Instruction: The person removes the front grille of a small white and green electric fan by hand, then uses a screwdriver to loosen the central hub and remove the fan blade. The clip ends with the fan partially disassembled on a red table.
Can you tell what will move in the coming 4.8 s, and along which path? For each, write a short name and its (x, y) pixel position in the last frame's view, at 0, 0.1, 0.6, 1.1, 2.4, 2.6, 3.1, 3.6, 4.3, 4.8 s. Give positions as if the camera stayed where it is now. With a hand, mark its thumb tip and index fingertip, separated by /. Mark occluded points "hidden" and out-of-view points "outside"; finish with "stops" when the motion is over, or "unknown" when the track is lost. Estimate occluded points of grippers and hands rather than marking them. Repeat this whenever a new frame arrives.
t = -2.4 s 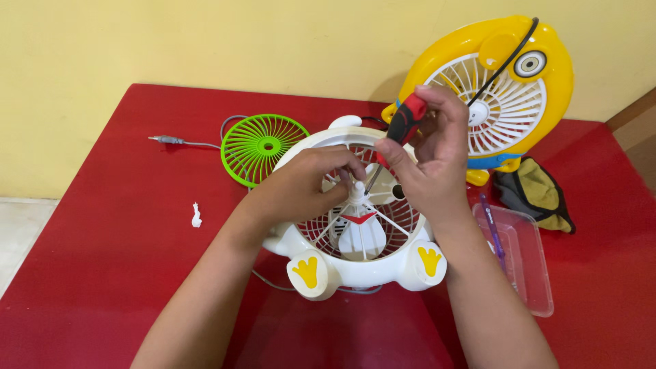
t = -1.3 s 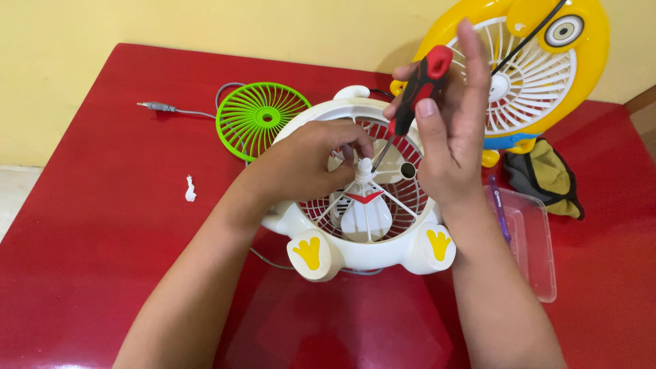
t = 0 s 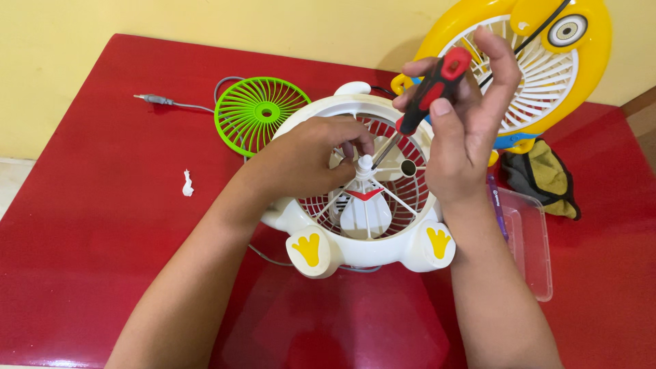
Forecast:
red and black screwdriver: (422, 103) (421, 102) (421, 99) (450, 89) (392, 111) (388, 111) (382, 123) (386, 128) (378, 112) (390, 98)
white duck-shaped fan with yellow feet: (364, 181) (364, 181) (364, 181) (362, 181) (360, 182) (359, 181) (370, 191) (371, 194) (370, 191) (363, 185)
left hand: (352, 169)/(368, 154) (353, 169)/(368, 153) (353, 169)/(367, 154) (352, 156)/(368, 145) (343, 130)/(369, 119) (349, 138)/(374, 98) (352, 169)/(382, 103) (359, 167)/(386, 123) (376, 162)/(384, 117) (374, 135)/(382, 118)
right hand: (433, 105)/(475, 42) (430, 106)/(468, 48) (409, 102)/(454, 44) (451, 97)/(514, 50) (382, 126)/(429, 68) (380, 129)/(422, 72) (378, 145)/(403, 82) (372, 150)/(407, 91) (394, 121)/(406, 68) (404, 105)/(413, 55)

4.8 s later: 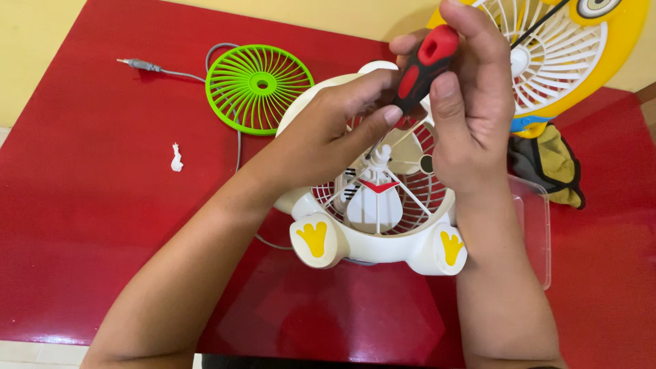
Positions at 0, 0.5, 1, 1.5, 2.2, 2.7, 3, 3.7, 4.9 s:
red and black screwdriver: (418, 78) (416, 86) (402, 79) (376, 73) (385, 67) (380, 74) (363, 74) (383, 58) (378, 66)
left hand: (396, 120)/(405, 101) (410, 134)/(398, 87) (405, 136)/(396, 101) (398, 111)/(397, 81) (405, 104)/(381, 13) (375, 39)/(410, 6) (402, 47)/(376, 25) (434, 53)/(424, 28) (424, 44)/(411, 42)
right hand: (440, 87)/(449, 26) (386, 118)/(464, 39) (403, 112)/(434, 37) (390, 174)/(387, 137) (386, 166)/(380, 139) (377, 166)/(373, 144) stops

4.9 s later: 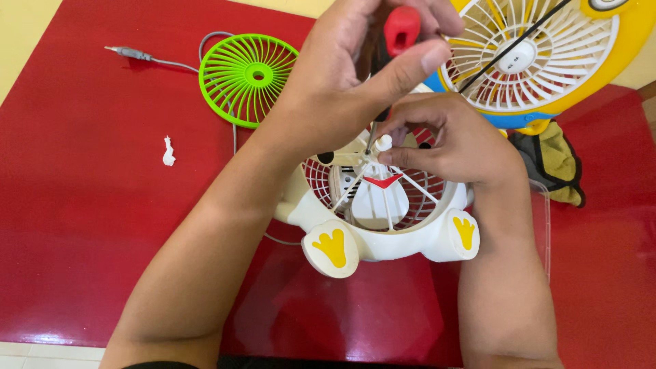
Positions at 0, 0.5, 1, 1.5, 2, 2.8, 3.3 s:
red and black screwdriver: (393, 59) (401, 73) (381, 63) (394, 60) (420, 55) (404, 62) (435, 79)
left hand: (443, 38)/(428, 35) (409, 25)/(445, 42) (440, 50)/(413, 31) (445, 57)/(428, 28) (439, 63)/(450, 39) (444, 83)/(423, 13) (465, 101)/(457, 37)
right hand: (385, 165)/(383, 141) (386, 166)/(383, 138) (384, 165)/(380, 138) (386, 165)/(384, 138) (388, 166)/(386, 135) (388, 163)/(385, 132) (385, 140)/(383, 122)

